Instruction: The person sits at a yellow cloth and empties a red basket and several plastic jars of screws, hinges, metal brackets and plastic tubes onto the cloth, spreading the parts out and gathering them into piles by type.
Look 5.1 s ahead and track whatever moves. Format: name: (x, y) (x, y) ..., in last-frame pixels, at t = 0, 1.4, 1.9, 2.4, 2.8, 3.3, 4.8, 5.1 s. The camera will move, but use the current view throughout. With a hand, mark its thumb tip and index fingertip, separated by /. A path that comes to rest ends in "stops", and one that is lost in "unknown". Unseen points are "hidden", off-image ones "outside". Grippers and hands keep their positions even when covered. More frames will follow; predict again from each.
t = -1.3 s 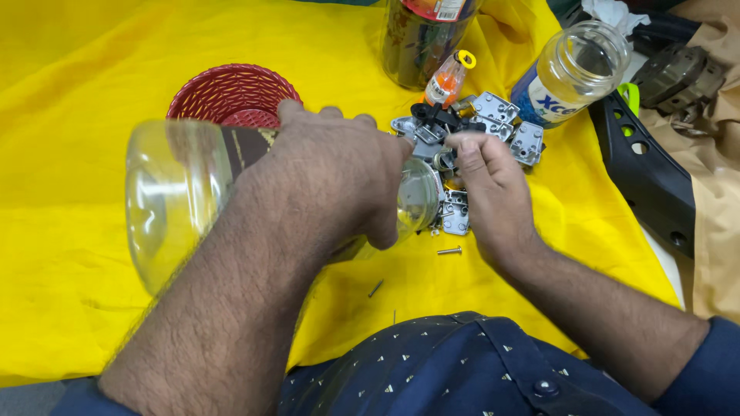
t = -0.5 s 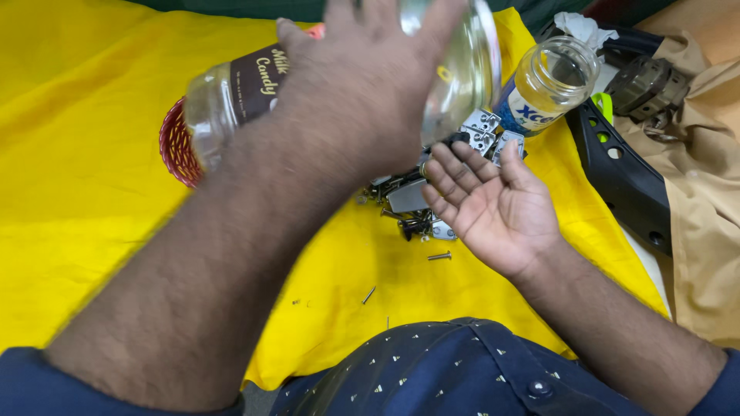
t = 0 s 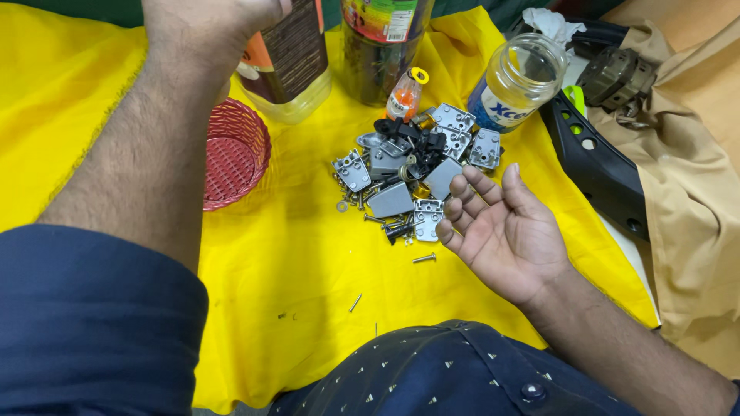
clear Milk Candy jar with brown and orange label: (281, 52) (261, 19) stops
red woven plastic basket: (220, 154) (206, 124) stops
clear lollipop jar with colourful label: (385, 40) (385, 40) (385, 40) outside outside (365, 168) (201, 273) (189, 273)
red and green nested plastic tube: hidden hidden hidden hidden hidden (392, 131) (232, 233) (216, 232)
left hand: (283, 16)/outside (169, 151)/(175, 155) (180, 178)/(135, 176) (272, 232)/(244, 208) (317, 217)/(294, 162) (431, 227)/outside (418, 269)/(416, 246) (373, 230)/(375, 200)
right hand: (514, 166)/(472, 172) (433, 31)/(434, 2) (401, 35)/outside outside (580, 2)/outside (398, 239)/(408, 224) (345, 277)/(337, 256) (346, 259)/(343, 244)

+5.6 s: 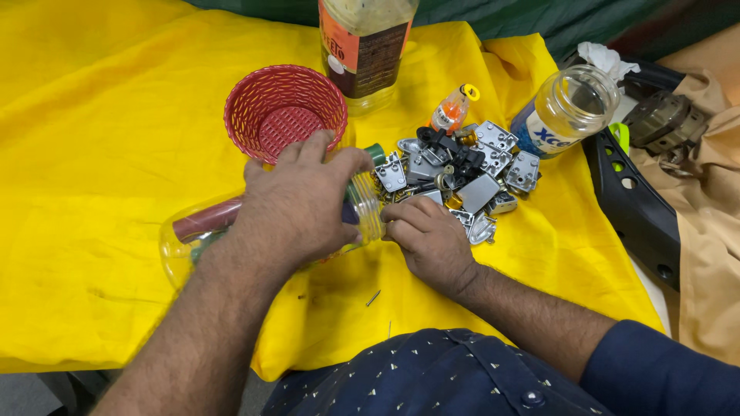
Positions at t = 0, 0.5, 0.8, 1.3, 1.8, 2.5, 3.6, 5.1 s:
clear lollipop jar with colourful label: (272, 231) (265, 227) (266, 232) (260, 236) (261, 240) (264, 239) (265, 254) (289, 253)
red and green nested plastic tube: (237, 209) (279, 200) (285, 204) (402, 187) (480, 169) (438, 175) (363, 136) (363, 136)
bunch of purple tubes with green ends: hidden hidden hidden (251, 227) (252, 231) (252, 228) (276, 230) (291, 235)
left hand: (352, 242)/(367, 163) (369, 252)/(375, 235) (369, 256)/(390, 210) (350, 246)/(369, 166) (353, 252)/(363, 163) (352, 239)/(365, 165) (359, 273)/(373, 213) (386, 268)/(401, 228)
right hand: (393, 238)/(390, 229) (390, 223)/(386, 170) (392, 214)/(381, 176) (474, 202)/(480, 173) (553, 200)/(569, 174) (476, 228)/(453, 228) (377, 204)/(353, 173) (372, 258)/(354, 242)

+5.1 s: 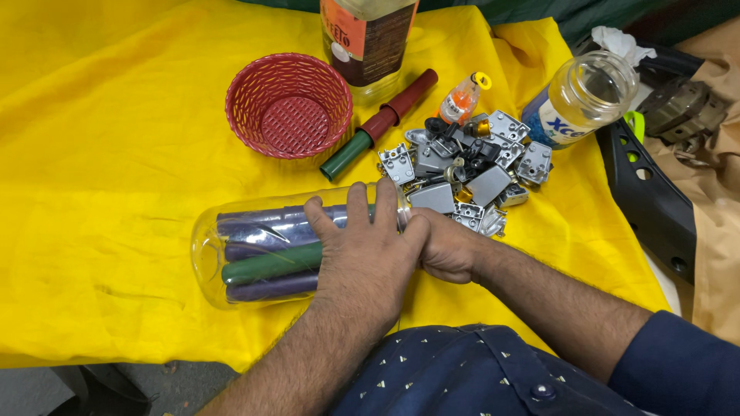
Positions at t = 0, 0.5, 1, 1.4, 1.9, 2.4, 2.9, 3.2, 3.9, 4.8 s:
clear lollipop jar with colourful label: (301, 246) (297, 248) (300, 248) (305, 254) (298, 256) (260, 263) (264, 258) (262, 259) (264, 256) (313, 254)
bunch of purple tubes with green ends: (303, 228) (299, 230) (305, 227) (316, 240) (389, 209) (465, 145) (438, 122) (447, 133) (454, 132) (454, 132)
bunch of two green tubes and one purple tube: hidden hidden hidden (308, 280) (307, 272) (365, 217) (369, 214) (368, 212) (375, 214) (326, 248)
left hand: (397, 261)/(413, 221) (394, 268)/(412, 218) (404, 259)/(412, 217) (400, 256)/(418, 186) (389, 258)/(400, 180) (370, 261)/(351, 162) (359, 250)/(356, 167) (363, 257)/(356, 167) (362, 253)/(371, 181) (406, 267)/(427, 192)
right hand: (382, 252)/(364, 235) (378, 235)/(363, 226) (376, 229)/(359, 224) (381, 214)/(369, 211) (431, 198)/(422, 190) (533, 148)/(532, 134) (496, 127)/(492, 113) (508, 146)/(499, 130) (527, 174)/(531, 163) (432, 255)/(425, 232)

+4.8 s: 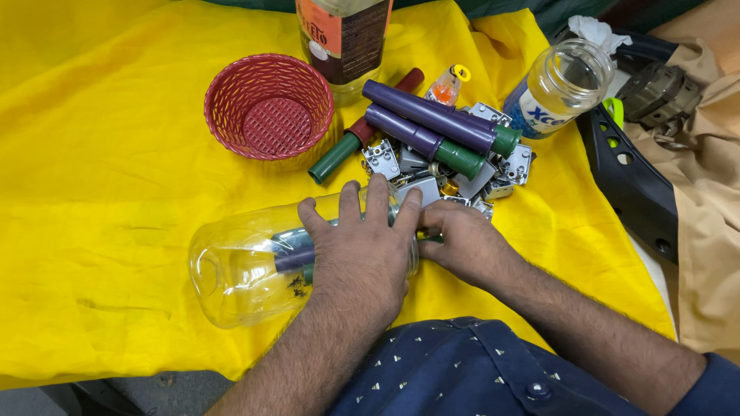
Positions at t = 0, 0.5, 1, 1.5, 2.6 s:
clear lollipop jar with colourful label: (301, 257) (301, 255) (297, 255) (299, 253) (287, 262)
bunch of two green tubes and one purple tube: (314, 250) (314, 254) (301, 262) (303, 261) (408, 228)
left hand: (395, 264)/(412, 187) (399, 259)/(411, 187) (392, 258)/(412, 188) (394, 262)/(413, 192) (381, 265)/(395, 172)
right hand: (422, 250)/(413, 227) (408, 238)/(401, 212) (383, 249)/(373, 229) (370, 222)/(354, 208) (433, 223)/(419, 197)

